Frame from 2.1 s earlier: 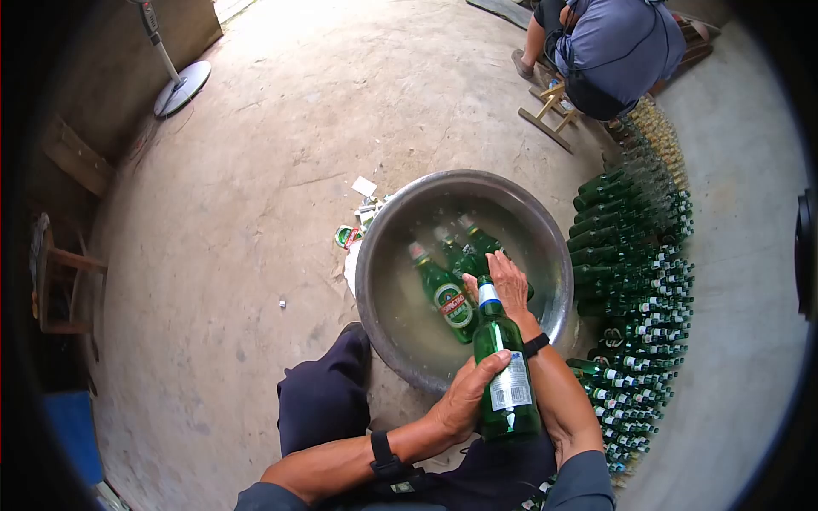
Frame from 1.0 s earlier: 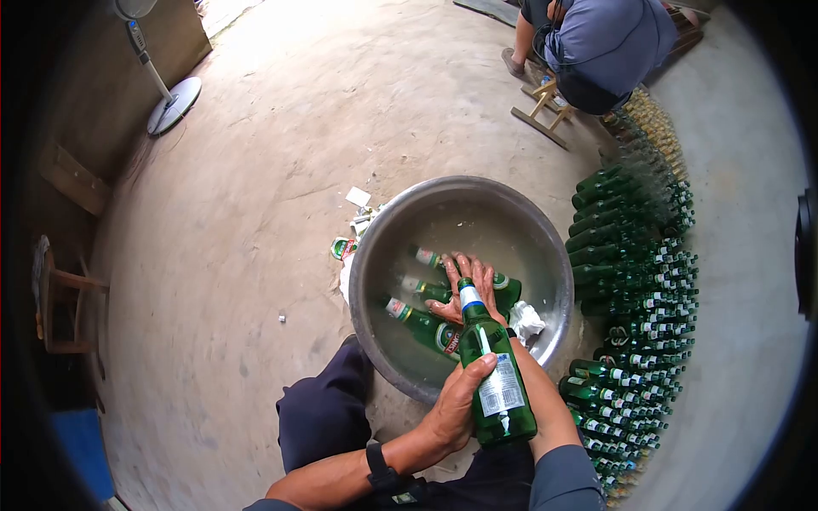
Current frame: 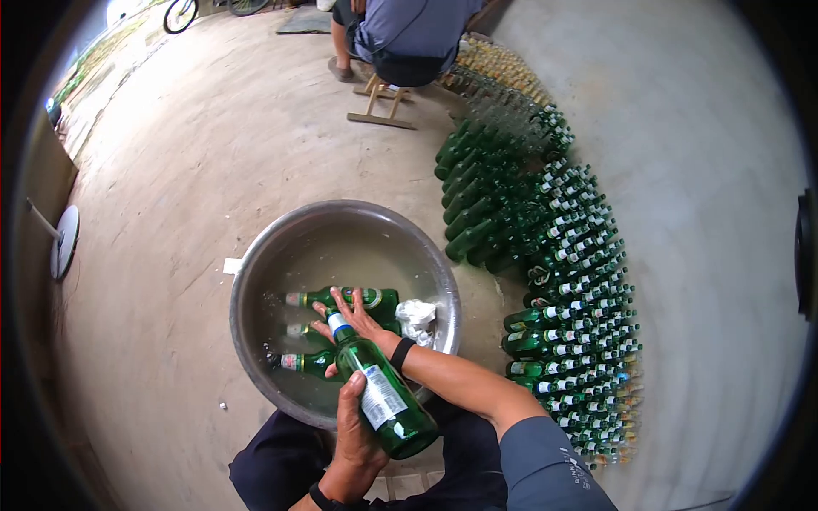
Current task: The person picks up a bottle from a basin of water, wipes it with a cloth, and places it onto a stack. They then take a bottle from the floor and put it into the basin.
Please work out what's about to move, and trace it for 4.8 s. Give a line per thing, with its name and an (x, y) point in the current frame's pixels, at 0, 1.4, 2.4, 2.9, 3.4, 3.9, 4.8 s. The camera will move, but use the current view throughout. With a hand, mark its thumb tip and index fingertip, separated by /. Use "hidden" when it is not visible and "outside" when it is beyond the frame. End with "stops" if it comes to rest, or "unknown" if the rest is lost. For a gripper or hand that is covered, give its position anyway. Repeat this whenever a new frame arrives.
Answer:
green bottle with blue and white neck label: (377, 390) (399, 381) (384, 370) (394, 366) (398, 370) (353, 379) (337, 393)
green bottle with yellow back label: (317, 332) (356, 333) stops
green bottle with white neck label and red emblem: hidden (554, 296) (548, 294) (546, 292) (529, 290) (536, 290) (390, 265)
left hand: (355, 370)/(378, 362) (367, 361)/(402, 367) (364, 365)/(389, 375) (374, 360)/(399, 371) (375, 353)/(399, 360) (315, 361)/(355, 359) (309, 379)/(346, 365)
right hand: (329, 372)/(313, 318) (561, 291)/(564, 283) (568, 284)/(574, 277) (556, 282)/(558, 279) (548, 284)/(550, 279) (569, 285)/(573, 269) (408, 249)/(402, 230)

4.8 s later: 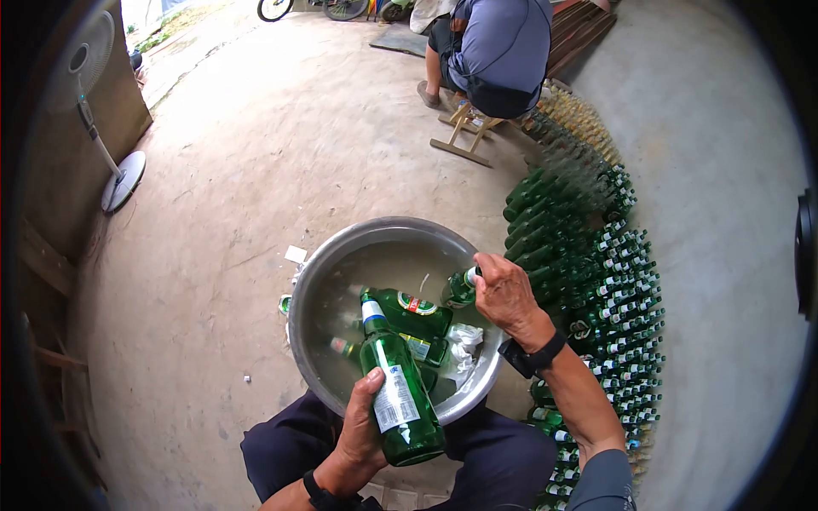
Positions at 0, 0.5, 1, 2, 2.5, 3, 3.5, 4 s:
green bottle with blue and white neck label: (396, 386) (399, 387) (398, 388) (416, 390) (430, 393) (441, 397) stops
green bottle with white neck label and red emblem: (463, 287) (415, 265) (420, 279) (427, 292) (425, 288) (433, 289) stops
left hand: (376, 367)/(409, 364) (379, 365)/(409, 366) (379, 367)/(409, 368) (399, 369)/(421, 371) (414, 369)/(433, 367) (426, 371)/(446, 373) (429, 370)/(446, 373) (435, 370)/(449, 374)
right hand: (481, 276)/(480, 259) (405, 257)/(415, 247) (434, 291)/(444, 270) (432, 301)/(437, 278) stops

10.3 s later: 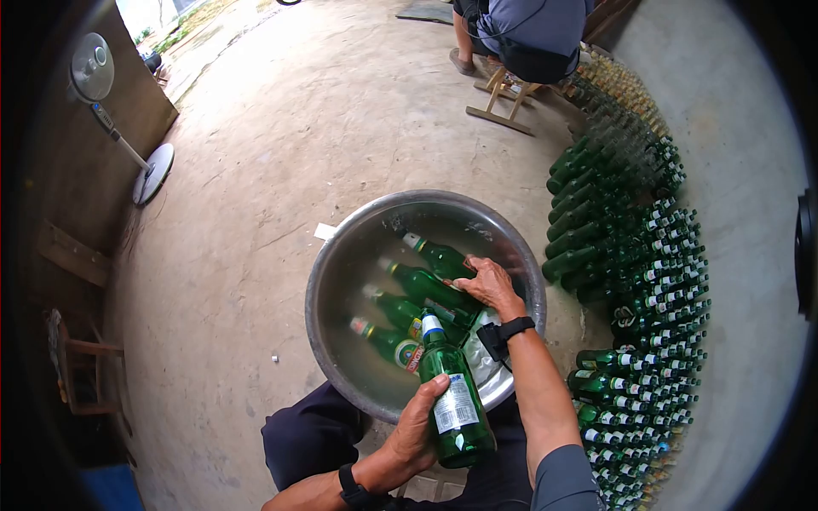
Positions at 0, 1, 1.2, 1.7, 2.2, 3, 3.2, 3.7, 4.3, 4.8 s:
green bottle with blue and white neck label: (454, 392) (454, 391) (456, 392) (456, 398) (444, 395) (440, 394) (439, 393) (434, 394) (451, 398) (462, 401)
left hand: (441, 374)/(462, 380) (443, 373)/(463, 379) (443, 373)/(462, 377) (446, 379)/(464, 381) (430, 374)/(454, 376) (423, 374)/(449, 376) (422, 373)/(448, 374) (422, 373)/(445, 373) (436, 370)/(458, 368) (451, 378)/(470, 373)
right hand: (458, 280)/(467, 258) (461, 276)/(473, 261) (466, 273)/(477, 256) (440, 288)/(448, 257) (427, 283)/(444, 253) (427, 284)/(440, 253) (422, 284)/(435, 254) (424, 278)/(433, 247) (439, 278)/(447, 260) (466, 285)/(468, 283)

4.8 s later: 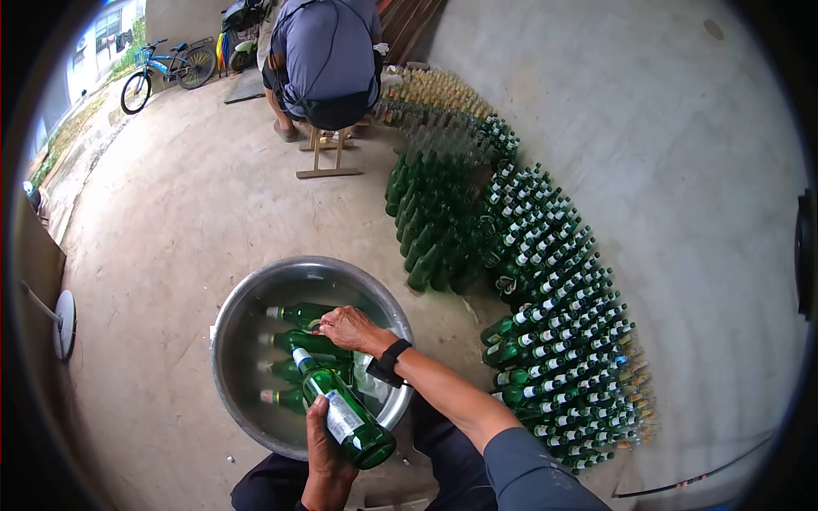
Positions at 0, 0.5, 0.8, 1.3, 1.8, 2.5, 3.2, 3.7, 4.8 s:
green bottle with blue and white neck label: (341, 409) (342, 410) (342, 411) (326, 382) (305, 338) (303, 350) (295, 379) (304, 381) (315, 381)
green bottle with white neck label: hidden hidden hidden hidden (502, 249) (502, 249) (494, 254) (494, 257) (507, 295)
left hand: (318, 394)/(339, 386) (321, 396)/(339, 388) (317, 399)/(337, 394) (305, 386)/(332, 391) (293, 353)/(330, 360) (284, 364)/(322, 369) (279, 391)/(307, 398) (286, 388)/(313, 396) (297, 390)/(328, 401)
right hand: (322, 325)/(326, 323) (400, 333)/(405, 334) (457, 291)/(451, 295) (502, 269)/(509, 264) (511, 244)/(519, 232) (510, 243)/(515, 227) (508, 248)/(508, 245) (507, 253)/(509, 250) (528, 286)/(532, 282)

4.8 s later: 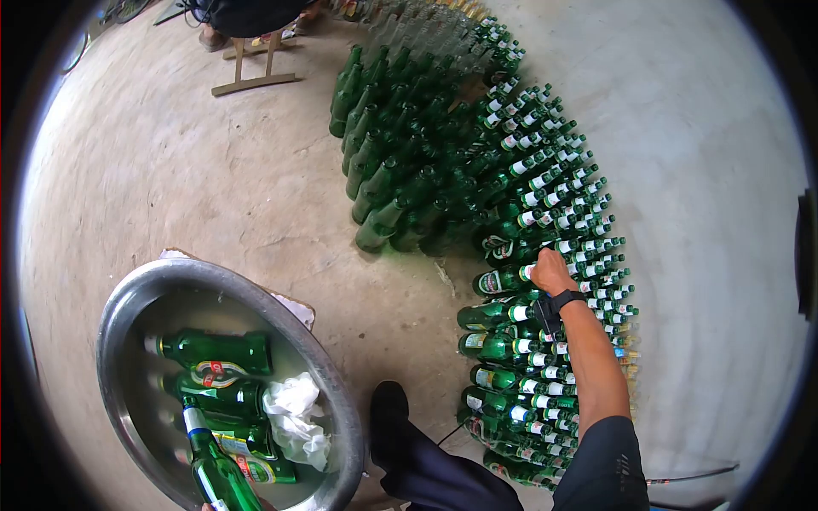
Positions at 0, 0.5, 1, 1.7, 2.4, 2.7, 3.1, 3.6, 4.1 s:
green bottle with blue and white neck label: (220, 475) (237, 486) (261, 509) outside outside outside outside outside outside
green bottle with white neck label: (505, 278) (510, 288) (519, 295) (586, 401) hidden hidden hidden hidden hidden
left hand: (201, 501)/(245, 503) (220, 505)/(254, 502) outside outside outside outside outside outside outside
right hand: (535, 266)/(540, 260) (539, 276)/(541, 269) (540, 277)/(547, 267) (307, 494)/(317, 456) outside unknown

